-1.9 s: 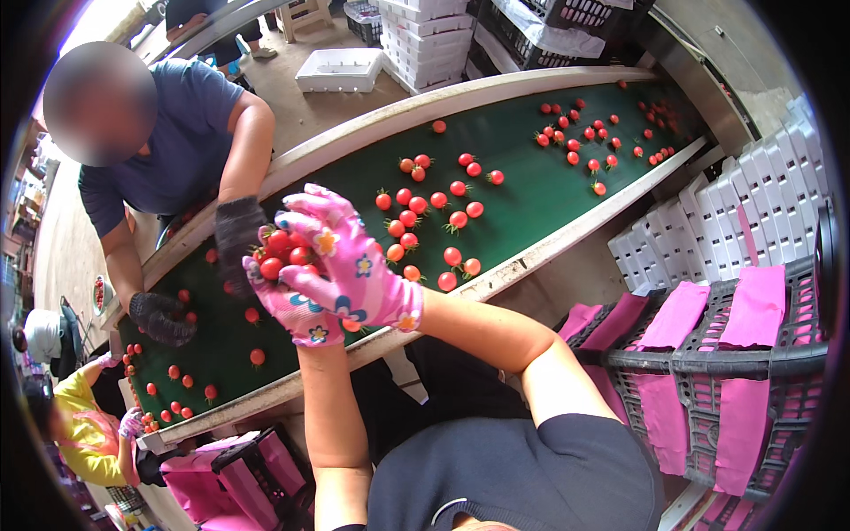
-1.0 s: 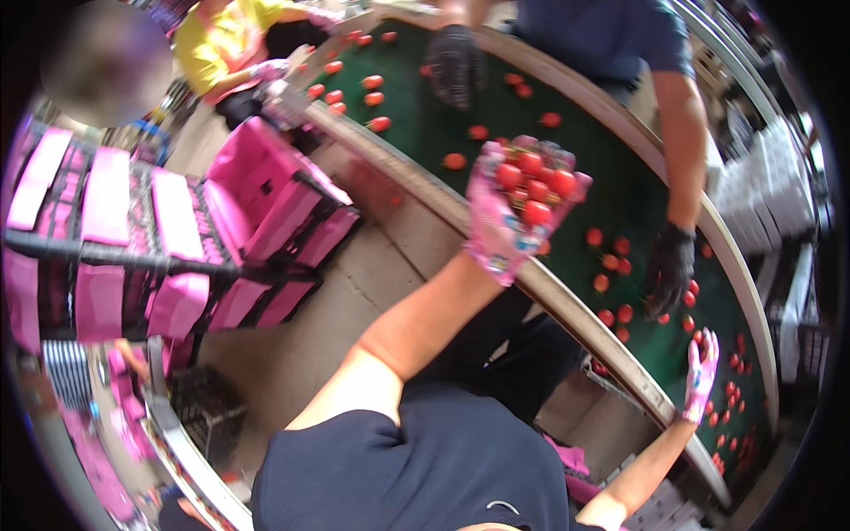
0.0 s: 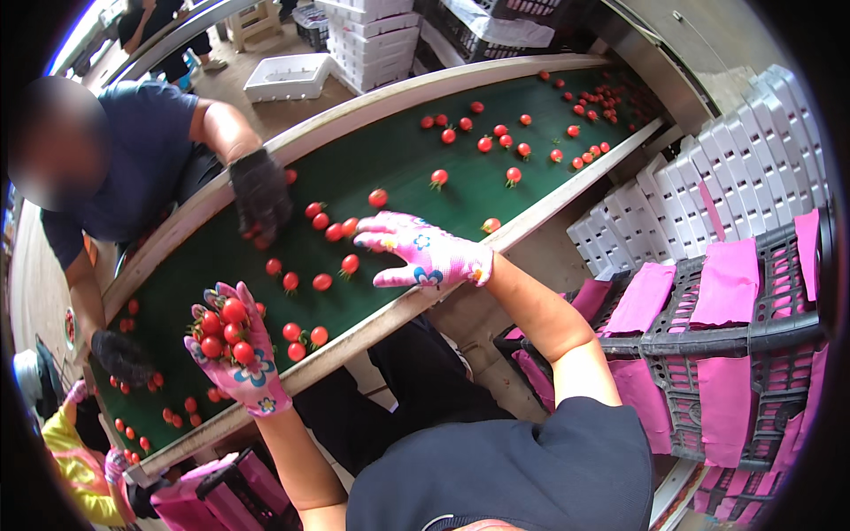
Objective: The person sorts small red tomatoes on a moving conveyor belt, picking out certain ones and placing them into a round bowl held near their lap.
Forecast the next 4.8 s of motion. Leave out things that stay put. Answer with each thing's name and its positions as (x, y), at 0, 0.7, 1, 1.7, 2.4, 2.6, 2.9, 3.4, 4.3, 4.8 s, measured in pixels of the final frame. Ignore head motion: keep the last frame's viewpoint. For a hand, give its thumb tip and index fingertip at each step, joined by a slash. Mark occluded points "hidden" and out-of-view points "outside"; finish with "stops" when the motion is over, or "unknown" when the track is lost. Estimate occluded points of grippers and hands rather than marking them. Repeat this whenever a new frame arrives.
handful of small red tomatoes: (224, 331) (236, 325) (237, 325) (233, 328) (234, 327) (248, 319) (221, 329) (246, 309) (252, 312) (253, 311)
left hand: (190, 342)/(195, 309) (200, 340)/(210, 306) (198, 339)/(207, 311) (194, 338)/(209, 306) (198, 334)/(210, 294) (204, 326)/(219, 291) (215, 324)/(223, 289) (213, 322)/(215, 294) (218, 326)/(222, 293) (220, 327)/(224, 294)
right hand: (381, 281)/(362, 239) (372, 199)/(373, 169) (476, 164)/(476, 143) (416, 191)/(412, 180) (291, 204)/(288, 200) (250, 276)/(240, 260) (222, 349)/(212, 315) (428, 217)/(432, 193) (429, 199)/(434, 174) (472, 176)/(475, 163)

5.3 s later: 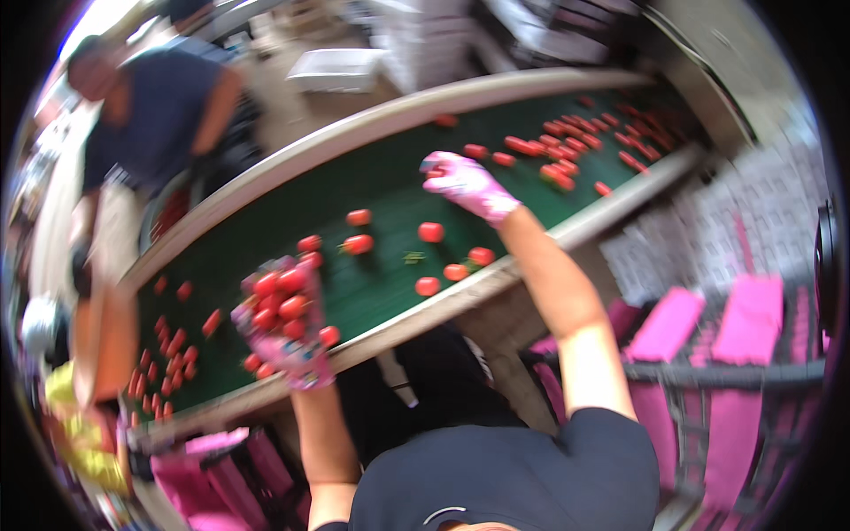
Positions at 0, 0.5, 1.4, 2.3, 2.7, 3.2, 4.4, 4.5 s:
round orange plastic bowl: (104, 345) (104, 345) (191, 379) (375, 395) (402, 384) stops
handful of small red tomatoes: (279, 300) (286, 278) (217, 343) (383, 396) (403, 383) stops
left hand: (242, 312)/(256, 286) (200, 334)/(203, 297) (159, 434)/(140, 410) (320, 424)/(306, 395) (360, 427)/(361, 414) (442, 228)/(467, 207) (363, 140)/(373, 147) (362, 141)/(372, 146)
right hand: (428, 182)/(425, 168) (229, 290)/(231, 254) (227, 333)/(226, 309) (439, 388)/(442, 352) (470, 368)/(463, 350) (499, 203)/(489, 166) (484, 224)/(482, 189) (498, 208)/(503, 177)

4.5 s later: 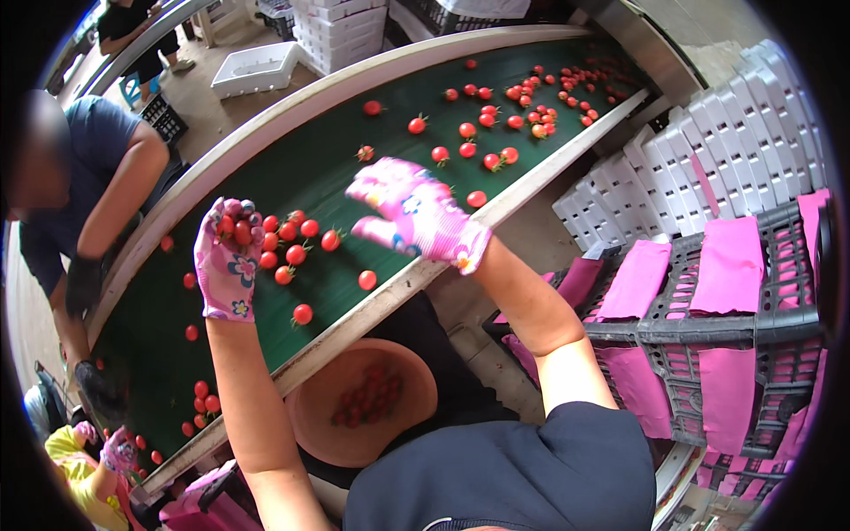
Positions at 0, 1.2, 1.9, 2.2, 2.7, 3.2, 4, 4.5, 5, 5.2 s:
handful of small red tomatoes: (236, 227) (252, 228) (290, 222) (264, 209) (264, 201) (273, 205) (272, 205) (269, 209) (354, 421) hidden
left hand: (219, 203)/(229, 204) (239, 202)/(256, 197) (264, 188)/(298, 176) (245, 187)/(265, 167) (248, 189)/(252, 159) (255, 189)/(266, 162) (235, 187)/(272, 169) (233, 190)/(257, 171) (367, 436)/(362, 406) (368, 431)/(353, 402)
right hand: (362, 223)/(363, 188) (394, 121)/(386, 105) (287, 207)/(284, 174) (426, 161)/(445, 116) (450, 130)/(443, 111) (422, 131)/(424, 116) (351, 122)/(349, 98) (344, 153)/(341, 137) (382, 409)/(358, 393) (385, 413)/(354, 393)

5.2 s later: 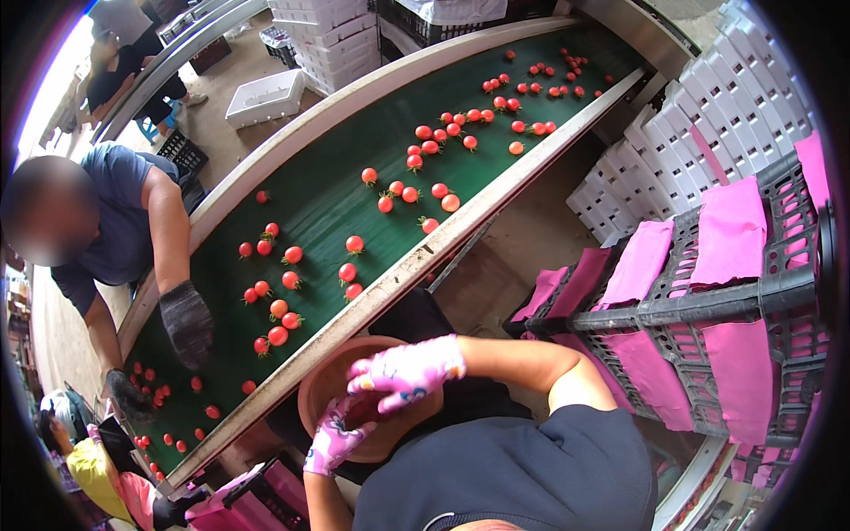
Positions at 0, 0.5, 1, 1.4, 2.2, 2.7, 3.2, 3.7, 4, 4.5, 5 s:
handful of small red tomatoes: hidden hidden hidden hidden (274, 267) (281, 261) (250, 264) (248, 260) (248, 267) stops
left hand: (374, 426)/(361, 400) (326, 326)/(329, 295) (324, 253)/(324, 237) (318, 249)/(319, 235) (260, 237)/(281, 234) (263, 235)/(295, 224) (223, 242)/(245, 229) stops
right hand: (381, 405)/(354, 387) (396, 177)/(406, 146) (360, 286)/(349, 257) (356, 188)/(339, 167) (418, 159)/(410, 139) (292, 265)/(263, 215) (378, 244)/(381, 212) (356, 194)/(360, 167) (369, 207)/(364, 179) (415, 155)/(408, 139) (395, 151)/(385, 130)

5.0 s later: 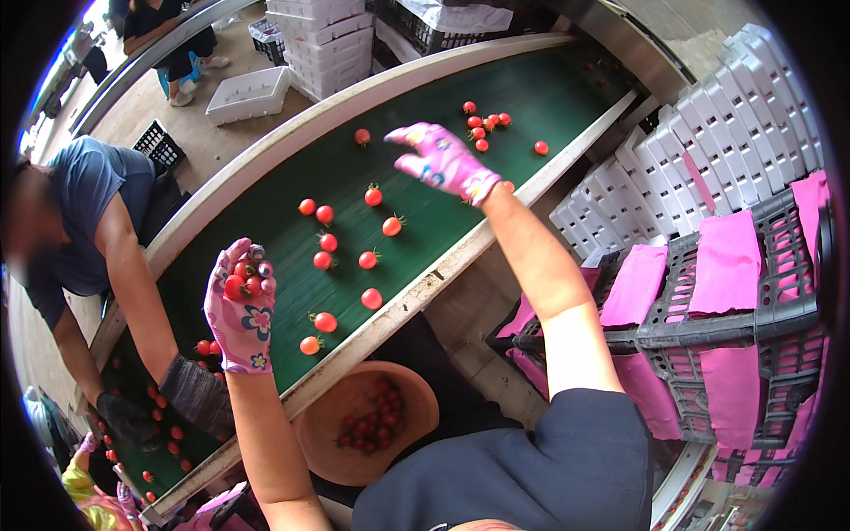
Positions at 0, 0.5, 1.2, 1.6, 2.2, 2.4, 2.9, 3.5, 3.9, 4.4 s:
handful of small red tomatoes: (243, 281) (241, 277) (259, 269) (345, 414) hidden hidden hidden hidden hidden hidden
left hand: (221, 253)/(246, 240) (216, 253)/(242, 238) (247, 245)/(260, 234) (353, 392)/(349, 384) (358, 434)/(348, 415) (331, 439)/(325, 428) (310, 421)/(307, 412) (358, 329)/(366, 313) (295, 313)/(278, 291) (233, 364)/(215, 352)
right hand: (407, 159)/(398, 136) (451, 132)/(454, 128) (312, 237)/(302, 225) (373, 418)/(352, 401) (412, 258)/(404, 234) (434, 203)/(443, 168) (384, 197)/(385, 161) (335, 194)/(331, 188) (339, 220)/(329, 196) (335, 203)/(324, 188)

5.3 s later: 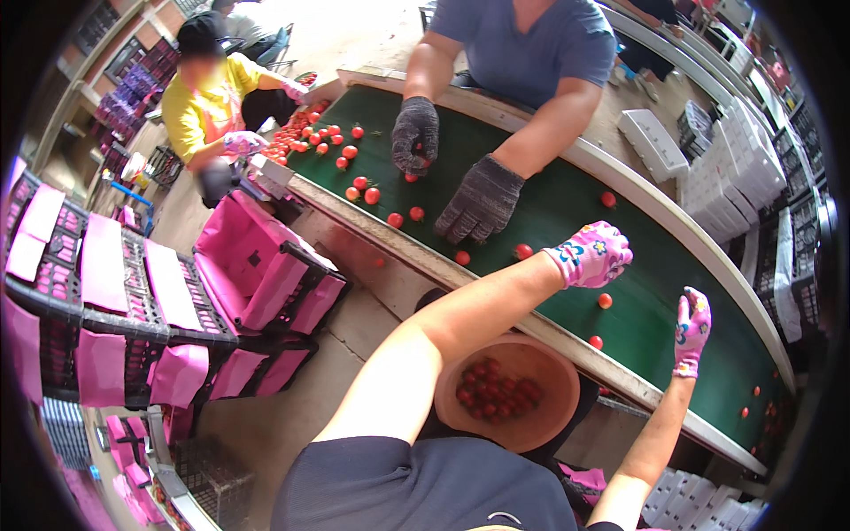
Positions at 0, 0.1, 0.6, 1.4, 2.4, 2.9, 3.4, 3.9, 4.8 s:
left hand: (620, 270)/(622, 265) (618, 265)/(620, 259) (612, 273)/(622, 266) (606, 271)/(614, 265) (594, 264)/(607, 259) (593, 261)/(604, 257) (591, 261)/(601, 256) (593, 269)/(607, 262) (590, 274)/(607, 243)
right hand: (686, 299)/(689, 291) (685, 300)/(688, 290) (676, 295)/(681, 289) (663, 296)/(669, 290) (652, 295)/(659, 288) (645, 299)/(652, 289) (643, 300)/(653, 287) (643, 304)/(661, 284) (657, 306)/(678, 286)

